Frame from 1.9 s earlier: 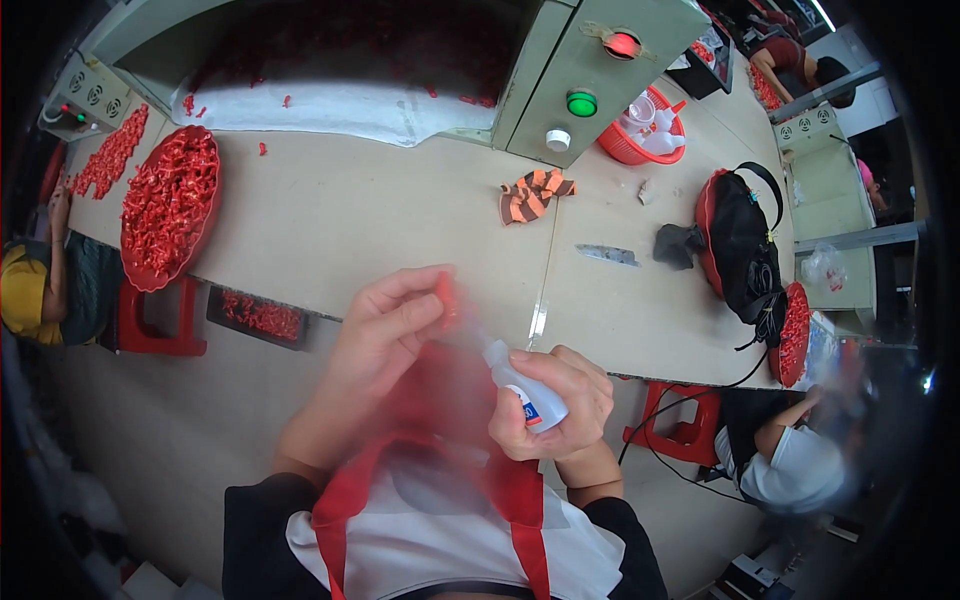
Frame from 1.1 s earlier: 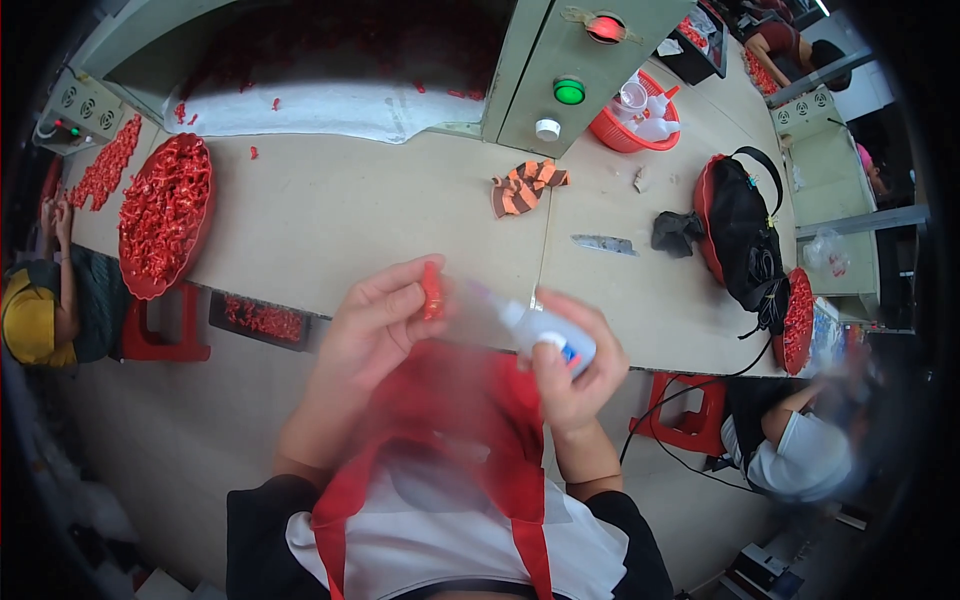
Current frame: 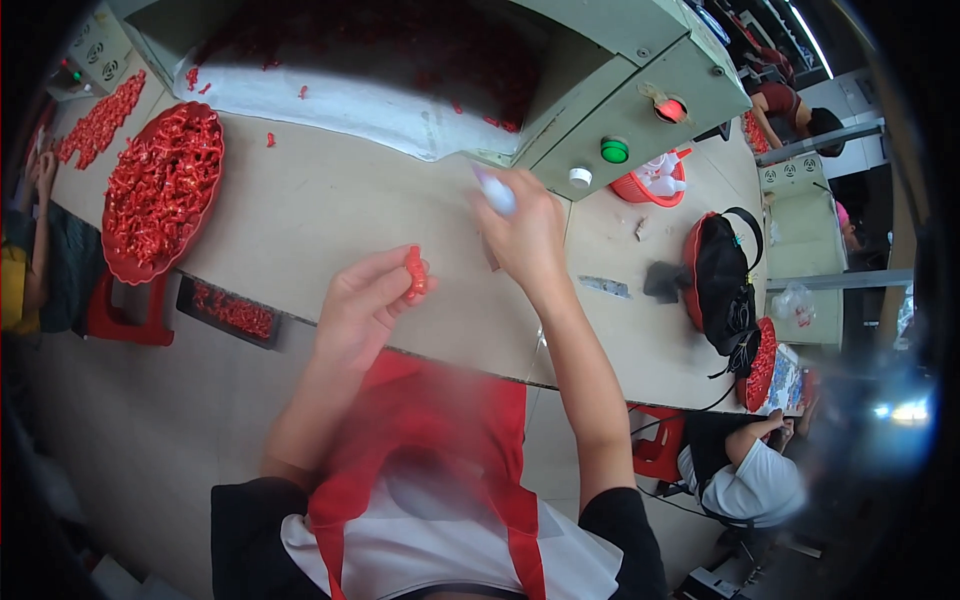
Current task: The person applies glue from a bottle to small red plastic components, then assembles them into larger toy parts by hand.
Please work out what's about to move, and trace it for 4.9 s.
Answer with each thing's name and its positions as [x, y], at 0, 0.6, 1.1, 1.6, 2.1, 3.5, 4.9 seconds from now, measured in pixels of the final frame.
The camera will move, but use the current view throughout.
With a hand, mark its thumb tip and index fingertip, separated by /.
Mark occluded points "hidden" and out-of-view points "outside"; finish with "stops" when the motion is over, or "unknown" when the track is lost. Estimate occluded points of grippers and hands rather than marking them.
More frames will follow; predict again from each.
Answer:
glue bottle with purple nozzle: [497, 193] [497, 189] [595, 345] [620, 384] [613, 403] [631, 395] [605, 363]
red plastic toy body: [415, 274] [389, 284] [523, 319] [584, 333] [593, 346] [593, 368] [539, 349]
left hand: [400, 276]/[415, 252] [368, 285]/[382, 263] [515, 323]/[524, 298] [576, 341]/[585, 319] [575, 355]/[593, 338] [583, 368]/[596, 357] [517, 336]/[546, 343]
right hand: [482, 195]/[493, 178] [455, 197]/[455, 189] [554, 333]/[558, 322] [598, 358]/[614, 350] [600, 369]/[615, 367] [604, 381]/[615, 377] [572, 363]/[576, 351]

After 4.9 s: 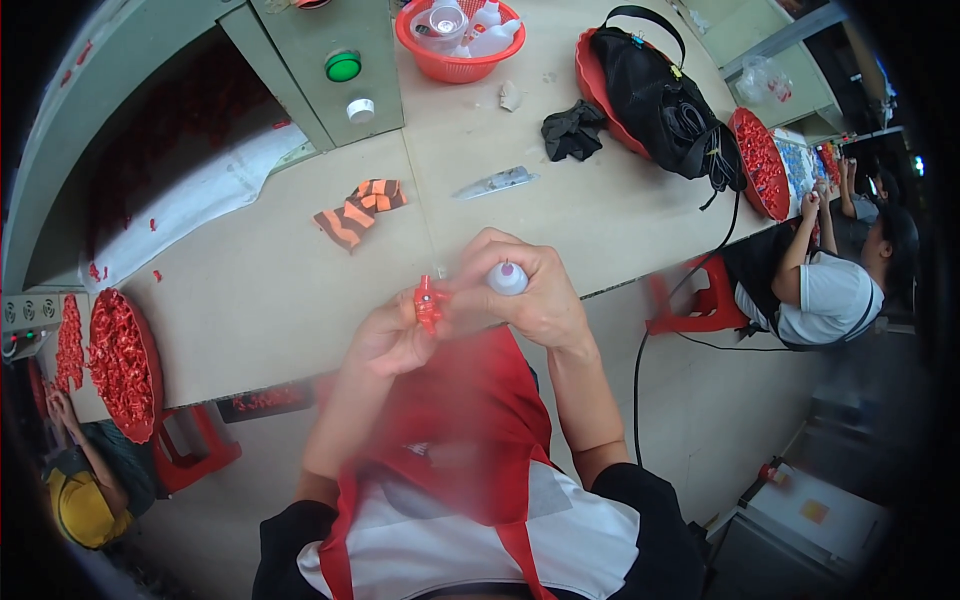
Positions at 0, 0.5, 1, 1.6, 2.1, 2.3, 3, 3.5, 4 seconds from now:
glue bottle with purple nozzle: [507, 279] [501, 264] [497, 264] [474, 265] [474, 317] [460, 367] [450, 368] [453, 368] [458, 364]
red plastic toy body: [426, 304] [420, 288] [414, 290] [393, 293] [349, 279] [351, 286] [352, 293] [356, 291] [362, 288]
left hand: [405, 302]/[446, 288] [394, 284]/[434, 278] [380, 289]/[423, 276] [360, 289]/[402, 271] [354, 300]/[346, 267] [363, 309]/[347, 272] [364, 314]/[345, 276] [367, 314]/[352, 279] [372, 311]/[360, 277]
right hand: [462, 302]/[459, 287] [453, 283]/[451, 273] [443, 281]/[445, 273] [432, 291]/[437, 255] [457, 326]/[472, 278] [438, 369]/[441, 324] [428, 362]/[417, 327] [427, 362]/[416, 328] [431, 358]/[422, 321]

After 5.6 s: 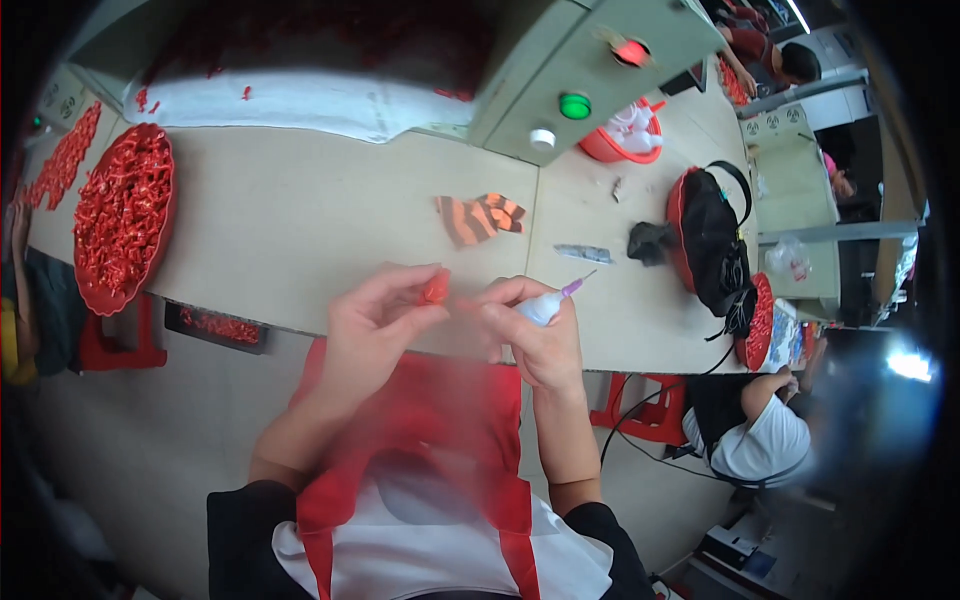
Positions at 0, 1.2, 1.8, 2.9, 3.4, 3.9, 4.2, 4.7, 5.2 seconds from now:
glue bottle with purple nozzle: [540, 309] [561, 350] [552, 344] [530, 287] [491, 349] [562, 287] [563, 234] [558, 241] [552, 237]
red plastic toy body: [435, 286] [487, 328] [479, 333] [415, 309] [438, 322] [462, 334] [449, 296] [454, 299] [434, 293]
orange and brown striped cloth: [480, 217] [480, 217] [480, 217] [454, 281] [456, 362] [513, 296] [527, 198] [530, 199] [521, 197]
small red plastic piece: [463, 303] [539, 338] hidden hidden hidden hidden hidden hidden hidden
left hand: [434, 312]/[433, 271] [483, 342]/[496, 307] [477, 353]/[490, 311] [385, 293]/[435, 291] [442, 347]/[464, 344] [458, 358]/[469, 325] [451, 313]/[460, 278] [451, 319]/[464, 280] [434, 309]/[439, 270]
right hand: [484, 305]/[480, 305] [517, 342]/[530, 336] [507, 352]/[519, 326] [483, 293]/[477, 263] [473, 356]/[458, 341] [519, 290]/[519, 276] [537, 218]/[551, 205] [538, 226]/[545, 215] [534, 223]/[541, 214]

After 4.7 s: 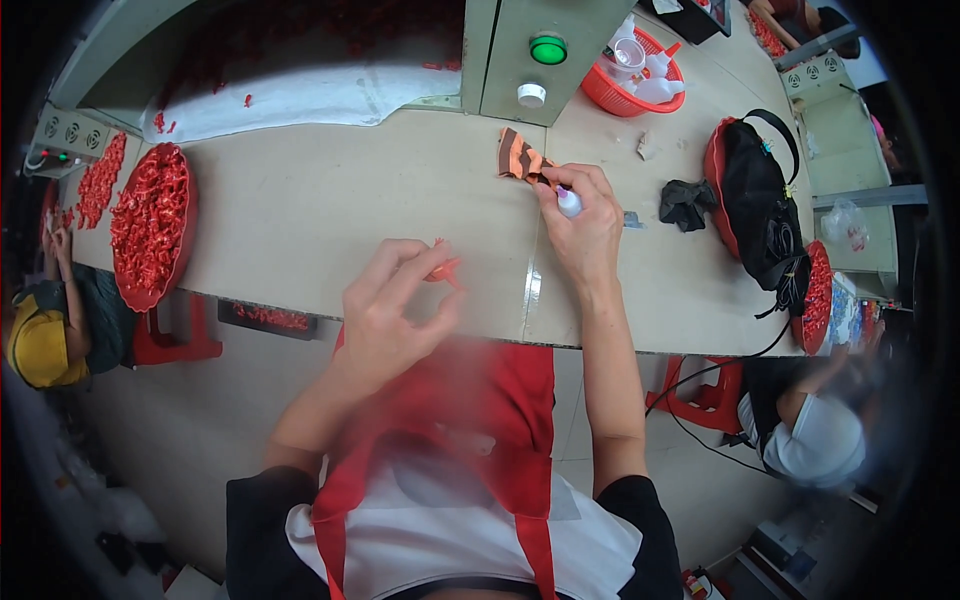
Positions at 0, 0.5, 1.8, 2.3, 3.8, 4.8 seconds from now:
glue bottle with purple nozzle: [569, 201] [563, 198] [567, 209] [552, 264] [530, 395] [533, 386]
red plastic toy body: [444, 270] [423, 265] hidden hidden hidden hidden
red plastic toy body: hidden hidden hidden [393, 181] [444, 294] [447, 290]
left hand: [446, 291]/[449, 249] [428, 282]/[423, 241] [270, 44]/[264, 38] [371, 185]/[399, 157] [432, 304]/[449, 264] [428, 298]/[448, 260]
right hand: [544, 187]/[551, 174] [541, 184]/[547, 174] [542, 192]/[546, 179] [521, 264]/[542, 221] [505, 385]/[517, 358] [508, 376]/[521, 348]

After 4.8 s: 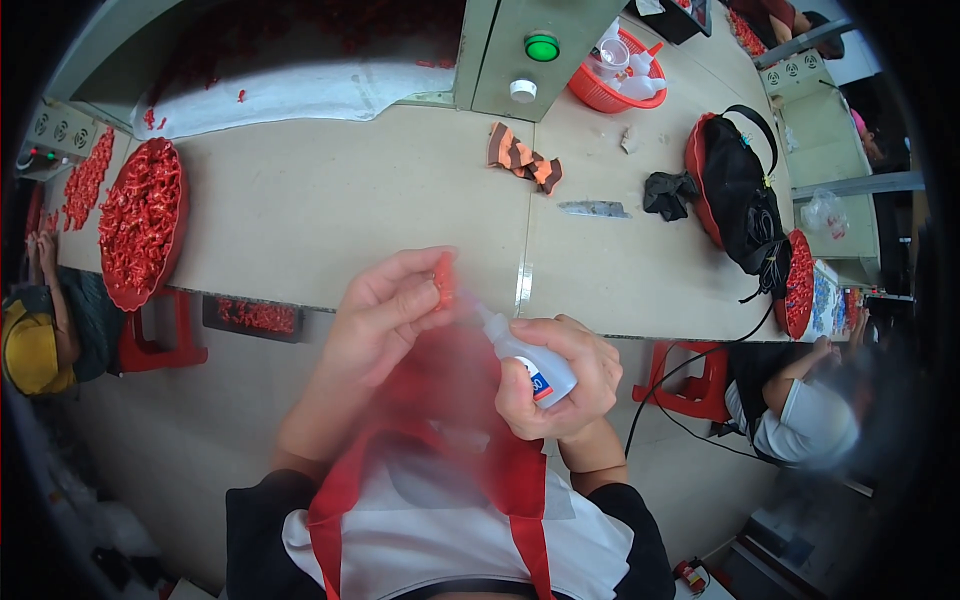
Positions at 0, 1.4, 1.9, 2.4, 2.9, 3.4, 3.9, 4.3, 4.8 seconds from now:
glue bottle with purple nozzle: [534, 367] [461, 216] [556, 278] [649, 327] [599, 315] [567, 328] [586, 340] [597, 329] [588, 312]
red plastic toy body: [444, 280] [352, 227] [450, 258] [544, 279] [523, 276] [515, 267] [523, 283] [518, 302] [506, 300]
small red plastic piece: hidden hidden hidden [599, 299] [541, 287] hidden hidden hidden hidden
left hand: [426, 288]/[445, 251] [344, 234]/[353, 203] [446, 264]/[451, 230] [537, 281]/[541, 251] [517, 285]/[524, 255] [502, 282]/[517, 255] [507, 289]/[525, 267] [503, 292]/[522, 277] [485, 287]/[524, 284]
right hand: [509, 360]/[521, 331] [454, 221]/[462, 210] [531, 270]/[524, 262] [608, 309]/[606, 295] [555, 298]/[554, 287] [541, 294]/[545, 278] [543, 310]/[556, 292] [550, 308]/[555, 298] [535, 305]/[543, 296]

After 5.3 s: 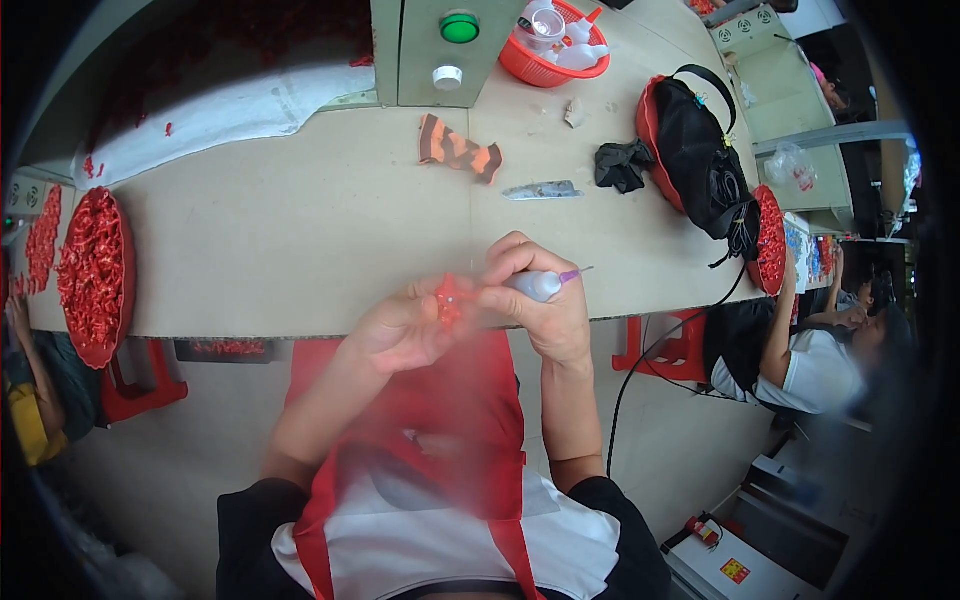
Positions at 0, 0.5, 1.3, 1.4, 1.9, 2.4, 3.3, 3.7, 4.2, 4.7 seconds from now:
glue bottle with purple nozzle: [537, 285] [520, 272] [489, 358] [487, 357] [484, 350] [481, 349] [480, 296] [220, 131] [209, 116] [177, 165]
red plastic toy body: [447, 300] [406, 268] [378, 252] [379, 253] [381, 256] [384, 257] [349, 241] [210, 284] [203, 287] [215, 303]
left hand: [419, 300]/[462, 279] [388, 277]/[414, 245] [386, 279]/[376, 235] [387, 280]/[377, 236] [388, 285]/[380, 239] [388, 285]/[382, 241] [358, 266]/[344, 225] [224, 297]/[203, 271] [215, 303]/[198, 277] [234, 322]/[213, 291]
right hand: [482, 295]/[490, 281] [482, 280]/[495, 232] [464, 348]/[476, 305] [459, 342]/[468, 309] [453, 338]/[465, 306] [451, 338]/[461, 305] [460, 293]/[472, 250] [201, 164]/[211, 156] [186, 149]/[201, 139] [171, 187]/[173, 173]

